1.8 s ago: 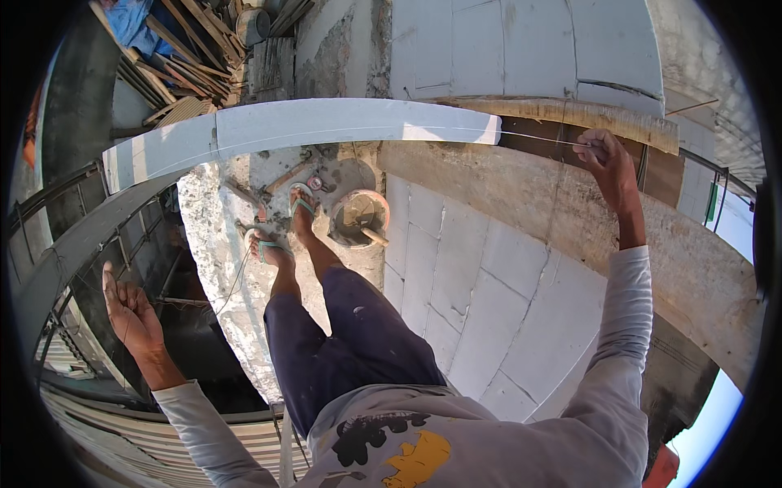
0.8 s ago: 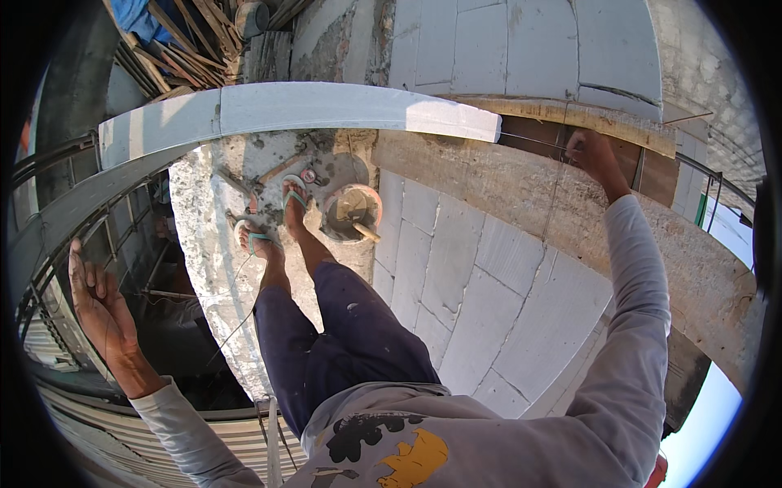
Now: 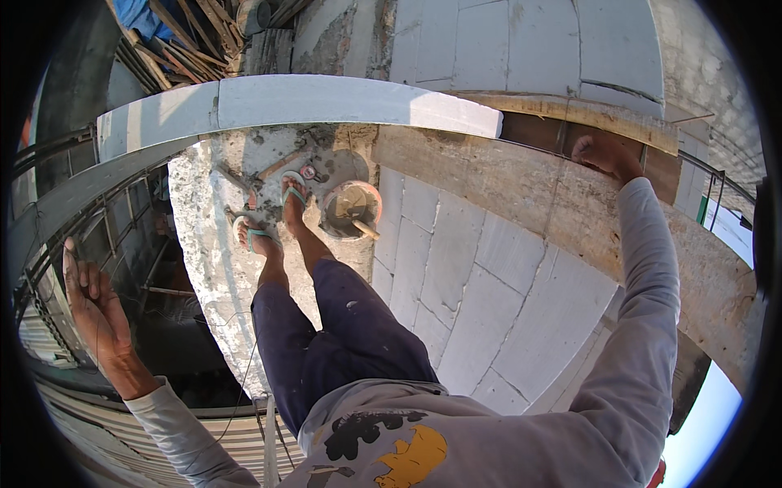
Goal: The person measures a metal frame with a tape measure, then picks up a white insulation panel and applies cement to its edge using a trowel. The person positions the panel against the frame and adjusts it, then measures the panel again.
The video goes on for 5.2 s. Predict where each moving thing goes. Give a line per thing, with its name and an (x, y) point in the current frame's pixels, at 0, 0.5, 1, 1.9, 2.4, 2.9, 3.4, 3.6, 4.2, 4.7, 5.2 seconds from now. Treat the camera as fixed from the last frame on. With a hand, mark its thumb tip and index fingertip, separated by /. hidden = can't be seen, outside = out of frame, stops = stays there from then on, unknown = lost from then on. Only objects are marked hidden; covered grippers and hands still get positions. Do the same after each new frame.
left hand: (71, 266)/(73, 239) (70, 268)/(72, 242) (70, 268)/(72, 243) (69, 278)/(69, 254) (67, 280)/(69, 256) (65, 279)/(66, 253) (63, 282)/(65, 256) (63, 285)/(65, 259) (59, 289)/(61, 266) (57, 292)/(59, 269) (55, 294)/(56, 273)

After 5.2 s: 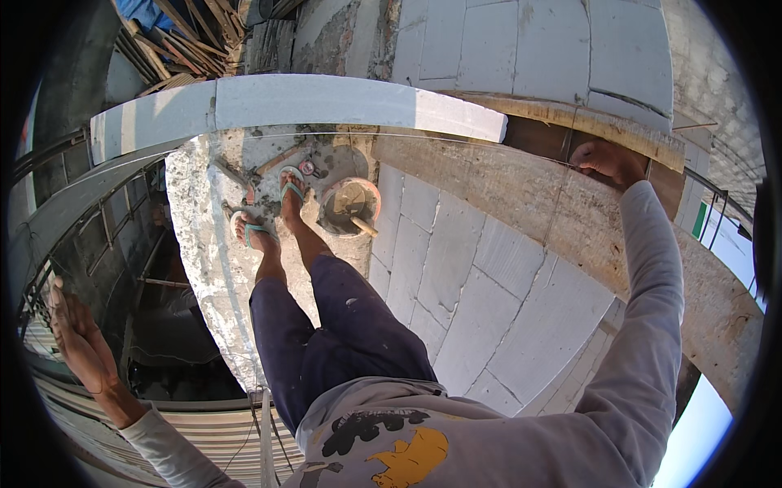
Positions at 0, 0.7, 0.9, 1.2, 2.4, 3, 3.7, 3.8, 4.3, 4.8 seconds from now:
thin white string line: (312, 134) (312, 139) (309, 140) (307, 140) (301, 138) (298, 136) (299, 137) (300, 137) (236, 129) (221, 134)
right hand: (578, 161)/(577, 166) (580, 167)/(580, 168) (581, 168)/(581, 169) (580, 167)/(580, 168) (580, 163)/(577, 166) (582, 162)/(579, 164) (585, 168)/(579, 167) (586, 169)/(580, 168) (592, 168)/(592, 157) (203, 229)/(196, 216)

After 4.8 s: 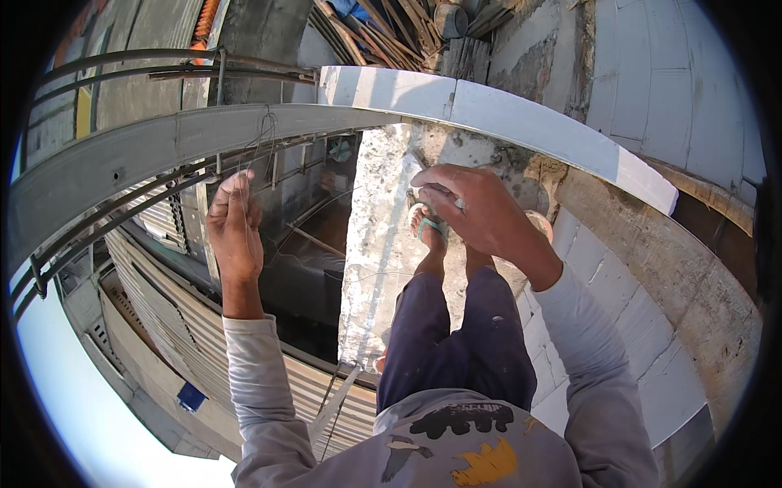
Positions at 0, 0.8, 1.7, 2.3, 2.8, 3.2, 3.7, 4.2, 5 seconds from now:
thin white string line: (458, 126) (442, 110) (467, 94) (383, 105) (329, 118) (507, 42) (599, 112) (548, 155) (488, 182)
red tape measure: (495, 188) (495, 188) (495, 188) (495, 188) (495, 188) (484, 181) (480, 208) (317, 266) (657, 395)
left hand: (237, 180)/(250, 174) (220, 193)/(231, 179) (217, 196)/(227, 179) (219, 184)/(228, 152) (223, 182)/(208, 140) (229, 185)/(237, 162) (242, 176)/(255, 160) (254, 153)/(266, 144) (265, 152)/(279, 144)
right hand: (428, 193)/(421, 182) (297, 103)/(295, 103) (283, 105)/(281, 93) (434, 167)/(435, 163) (480, 167)/(481, 165) (485, 178)/(503, 171) (465, 197)/(481, 167) (321, 203)/(314, 193) (667, 389)/(684, 369)

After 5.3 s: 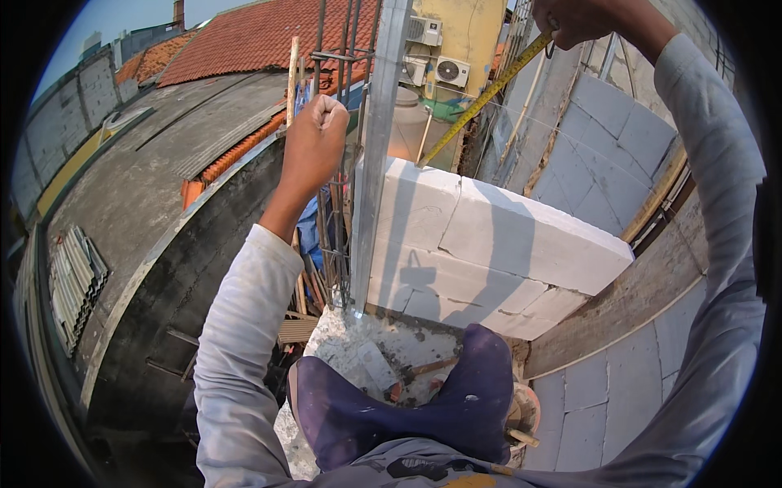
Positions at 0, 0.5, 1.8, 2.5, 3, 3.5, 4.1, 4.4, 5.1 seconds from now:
thin white string line: (519, 120) (520, 113) (505, 108) (530, 111) (518, 108) (532, 116) (532, 119) (517, 112) (495, 111)
red tape measure: (552, 27) (460, 25) (429, 32) (415, 310) (408, 376) stops
left hand: (344, 110)/(339, 124) (354, 105)/(346, 121) (352, 110)/(347, 117) (370, 89)/(366, 105) (358, 95)/(365, 103) (419, 137)/(415, 131) (370, 103)/(367, 83) (377, 112)/(385, 76) (370, 122)/(383, 77)
right hand: (585, 44)/(570, 30) (539, 30)/(524, 14) (505, 42)/(490, 12) (462, 364)/(466, 348) (420, 339)/(429, 338) (424, 102)/(402, 121) (441, 114)/(424, 117) (470, 88)/(471, 100) (441, 48)/(450, 45)

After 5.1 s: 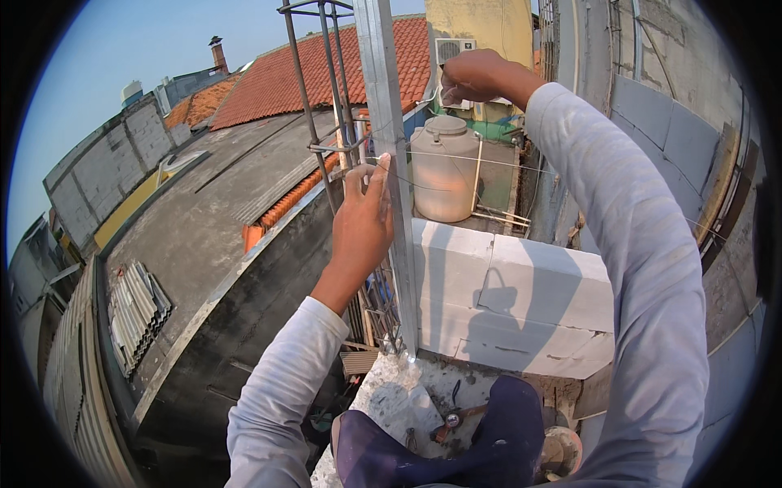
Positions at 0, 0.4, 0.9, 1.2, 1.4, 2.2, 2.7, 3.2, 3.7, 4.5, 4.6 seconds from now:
thin white string line: (513, 165) (514, 222) (502, 209) (501, 193) (496, 191) (505, 204) (517, 209) (577, 235) (568, 228) (600, 244) (602, 241)
left hand: (382, 201)/(384, 155) (386, 238)/(376, 211) (290, 161)/(294, 167) (278, 144)/(284, 154) (317, 130)/(325, 144) (343, 141)/(347, 162) (353, 161)/(349, 172) (366, 192)/(371, 185) (347, 209)/(353, 208) (366, 213)/(364, 210) (364, 219)/(363, 217)
right hand: (448, 99)/(458, 92) (401, 119)/(406, 110) (388, 139)/(390, 133) (387, 128)/(388, 118) (380, 118)/(383, 104) (363, 113)/(353, 107) (402, 71)/(400, 51) (354, 160)/(351, 161) (337, 169)/(338, 171) (285, 186)/(291, 190) (287, 178)/(291, 183)

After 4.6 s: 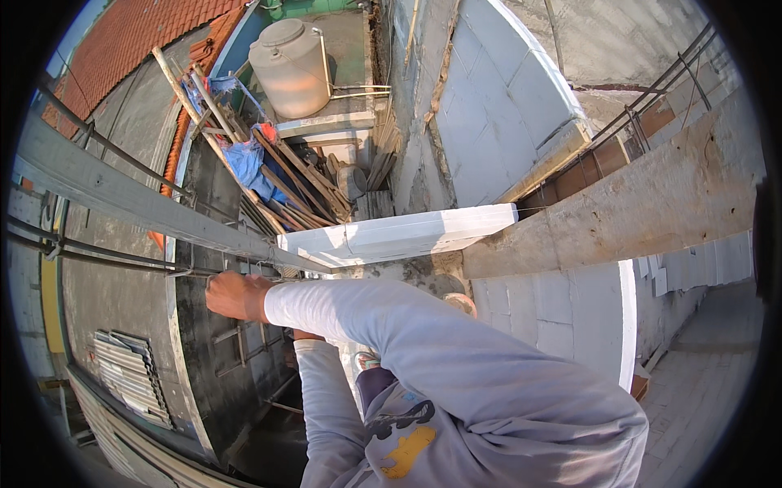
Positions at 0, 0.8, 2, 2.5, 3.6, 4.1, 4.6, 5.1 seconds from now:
thin white string line: (415, 240) (454, 229) (424, 229) (424, 229) (424, 229) (424, 229) (424, 229) hidden
left hand: (275, 288)/(270, 278) (250, 303)/(242, 296) (202, 318)/(199, 309) (219, 287)/(209, 290) (234, 256)/(230, 251) (240, 269)/(220, 261) (356, 362)/(351, 359) (397, 399)/(395, 397)
right hand: (230, 301)/(232, 299) (229, 344)/(221, 317) (374, 335)/(376, 330) (403, 346)/(404, 345) (455, 379)/(454, 381) (470, 390)/(468, 389) (469, 350)/(471, 351) (457, 312)/(464, 314)

